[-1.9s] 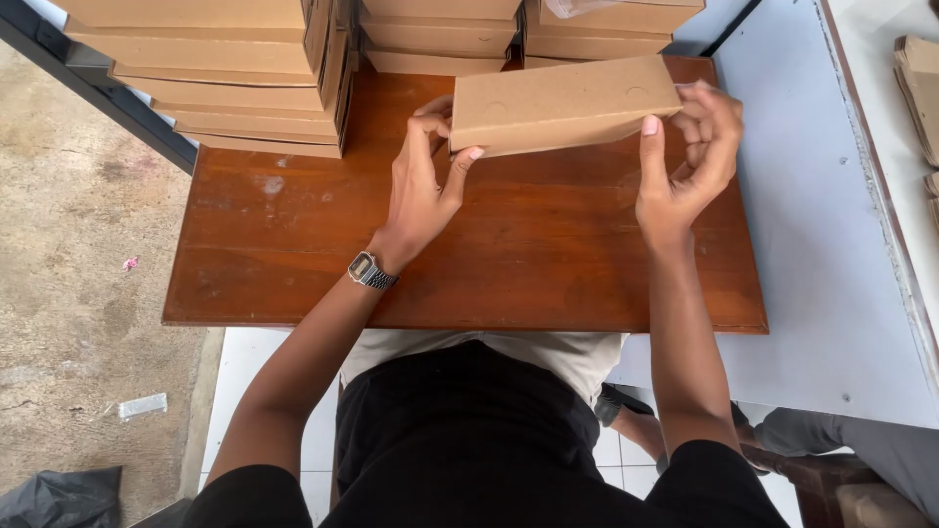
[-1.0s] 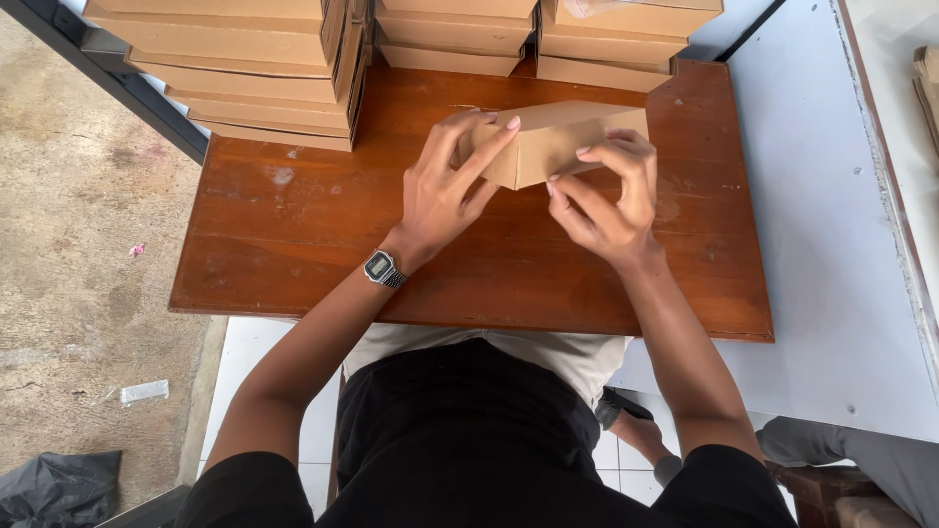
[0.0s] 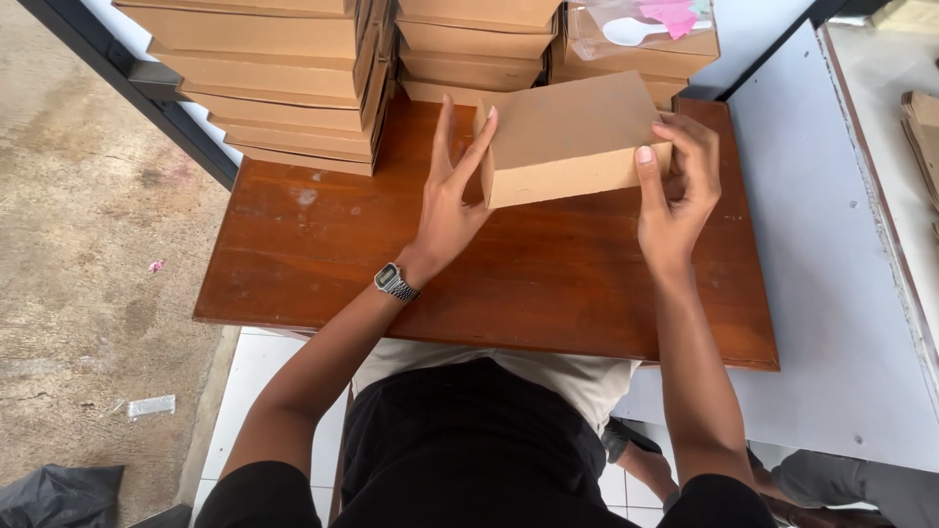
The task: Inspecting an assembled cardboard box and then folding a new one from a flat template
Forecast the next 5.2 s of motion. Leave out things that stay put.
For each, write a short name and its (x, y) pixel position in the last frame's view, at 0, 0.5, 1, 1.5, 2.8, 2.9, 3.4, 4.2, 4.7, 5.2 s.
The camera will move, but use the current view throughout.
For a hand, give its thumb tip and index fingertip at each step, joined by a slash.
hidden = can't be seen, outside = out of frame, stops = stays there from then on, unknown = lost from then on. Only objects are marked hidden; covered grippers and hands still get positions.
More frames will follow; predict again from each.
assembled brown cardboard box: (572, 139) (557, 122) (564, 136) (536, 124) (548, 133) (554, 130) (556, 130) (552, 132) (554, 133) (550, 140)
left hand: (481, 193)/(491, 119) (515, 183)/(464, 101) (534, 198)/(492, 122) (474, 153)/(438, 100) (462, 140)/(454, 140) (465, 142)/(456, 140) (480, 161)/(450, 148) (460, 171)/(452, 149) (452, 163)/(453, 139) (503, 206)/(508, 174)
right hand: (649, 147)/(652, 131) (615, 159)/(609, 165) (566, 178)/(572, 166) (604, 166)/(626, 130) (618, 175)/(615, 156) (631, 170)/(629, 155) (631, 164)/(638, 157) (631, 162)/(635, 169) (633, 161)/(639, 161) (626, 153)/(631, 138)

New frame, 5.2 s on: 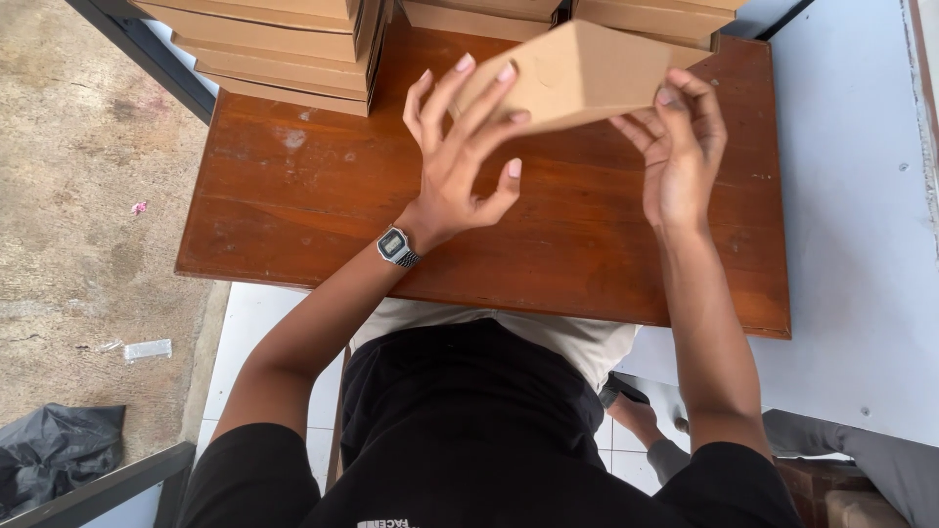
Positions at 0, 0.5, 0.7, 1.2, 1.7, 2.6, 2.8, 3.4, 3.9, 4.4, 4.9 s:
assembled brown cardboard box: (575, 78) (554, 87) (571, 77) (581, 80) (556, 103) (547, 117) (547, 117) (593, 79) (583, 91) (571, 89) (558, 91)
left hand: (517, 156)/(524, 118) (513, 145)/(512, 105) (478, 121)/(493, 68) (497, 93)/(459, 38) (539, 149)/(468, 20) (543, 149)/(481, 52) (535, 145)/(512, 83) (514, 121)/(468, 46) (478, 100)/(473, 41) (460, 92)/(461, 35) (466, 81)/(462, 33)
right hand: (660, 97)/(667, 79) (642, 99)/(620, 92) (665, 104)/(680, 53) (652, 177)/(682, 99) (587, 177)/(599, 146) (586, 157)/(629, 107) (592, 156)/(631, 103) (630, 111)/(740, 50) (627, 124)/(731, 75) (638, 129)/(718, 82) (633, 128)/(695, 85)

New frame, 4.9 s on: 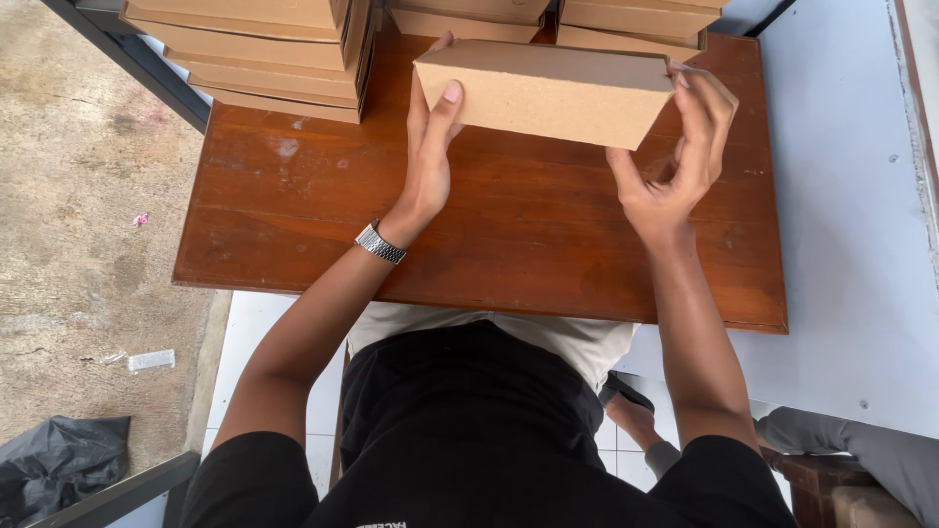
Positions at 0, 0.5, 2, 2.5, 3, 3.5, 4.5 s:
assembled brown cardboard box: (543, 94) (557, 90) (565, 92) (573, 115) (579, 78) (569, 103) (562, 69)
left hand: (451, 86)/(447, 39) (457, 84)/(462, 41) (502, 134)/(488, 72) (535, 164)/(493, 57) (508, 119)/(466, 35) (486, 104)/(464, 55) (501, 108)/(446, 35)
right hand: (618, 128)/(676, 83) (615, 125)/(699, 48) (604, 151)/(651, 104) (583, 145)/(623, 85) (660, 100)/(695, 68) (593, 146)/(573, 151) (589, 122)/(665, 52)

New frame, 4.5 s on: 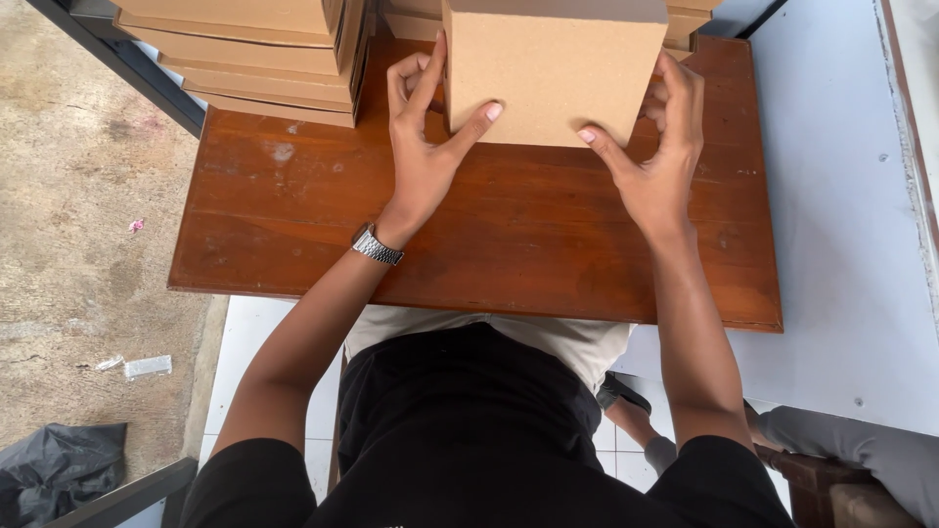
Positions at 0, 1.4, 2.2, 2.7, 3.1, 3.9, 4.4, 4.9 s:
assembled brown cardboard box: (553, 70) (567, 120) (530, 34) (495, 45) outside hidden hidden hidden
left hand: (494, 110)/(438, 38) (509, 143)/(491, 72) (490, 140)/(490, 71) (524, 157)/(459, 51) (550, 183)/(548, 122) (539, 192)/(544, 164) stops
right hand: (581, 123)/(655, 53) (566, 123)/(651, 42) (553, 201)/(589, 105) (530, 158)/(572, 80) (667, 27)/outside unknown

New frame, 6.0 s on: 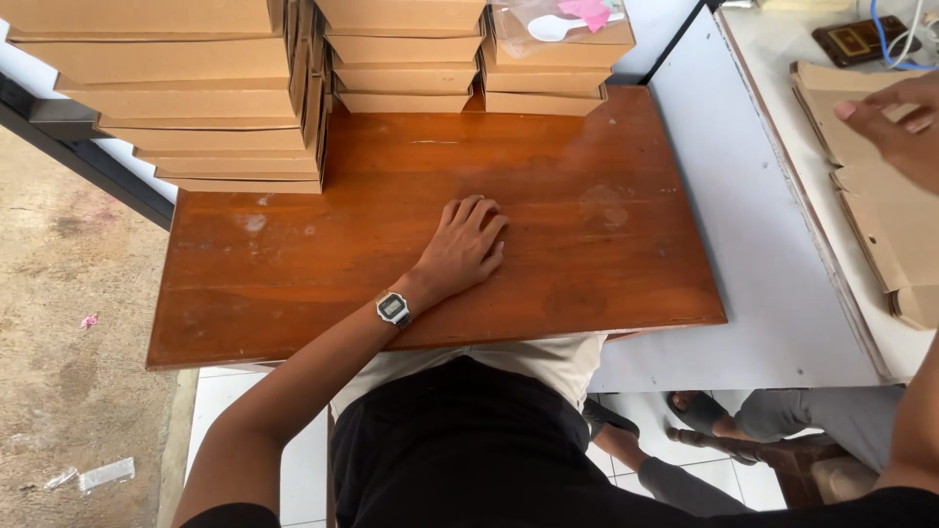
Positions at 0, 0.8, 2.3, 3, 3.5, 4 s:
flat die-cut cardboard box template: (883, 198) (883, 198) outside (746, 205) (536, 261) (467, 236)
left hand: (500, 239)/(501, 223) (502, 238)/(502, 222) (503, 238)/(503, 222) (497, 240)/(501, 222) (446, 156)/(468, 168) (425, 164)/(415, 158)
right hand: (837, 104)/(860, 108) (826, 120)/(830, 111) outside unknown

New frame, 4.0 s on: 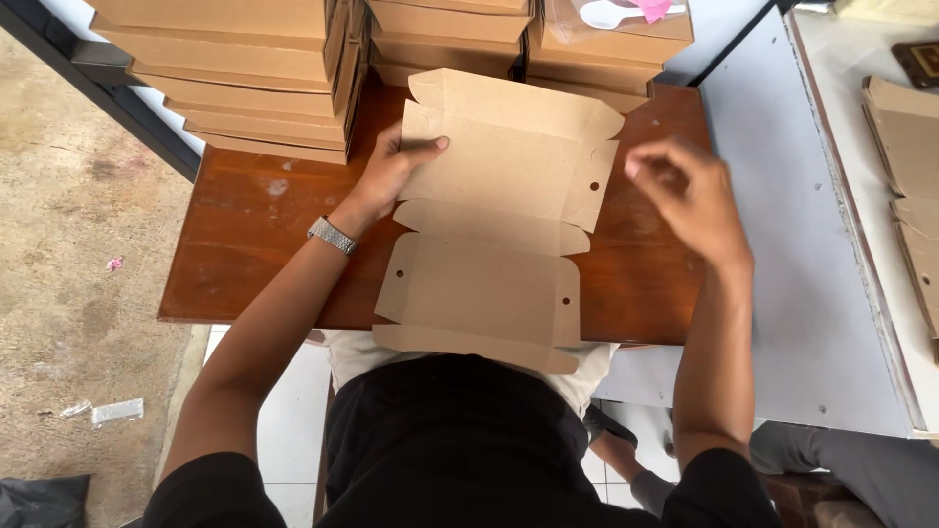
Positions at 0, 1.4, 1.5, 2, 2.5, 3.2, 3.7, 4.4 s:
flat die-cut cardboard box template: (496, 220) (508, 202) (508, 202) (504, 196) (501, 195) (494, 171) stops
left hand: (461, 141)/(451, 134) (439, 135)/(424, 129) (439, 135)/(426, 126) (436, 130)/(423, 123) (436, 131)/(421, 123) (420, 111)/(407, 103) (420, 112)/(411, 102) (419, 112)/(414, 100)
right hand: (625, 174)/(624, 161) (622, 138)/(627, 159) (621, 133)/(625, 155) (629, 124)/(636, 155) (622, 127)/(619, 147) (599, 149)/(595, 152) (594, 148)/(594, 164) (598, 145)/(599, 164)

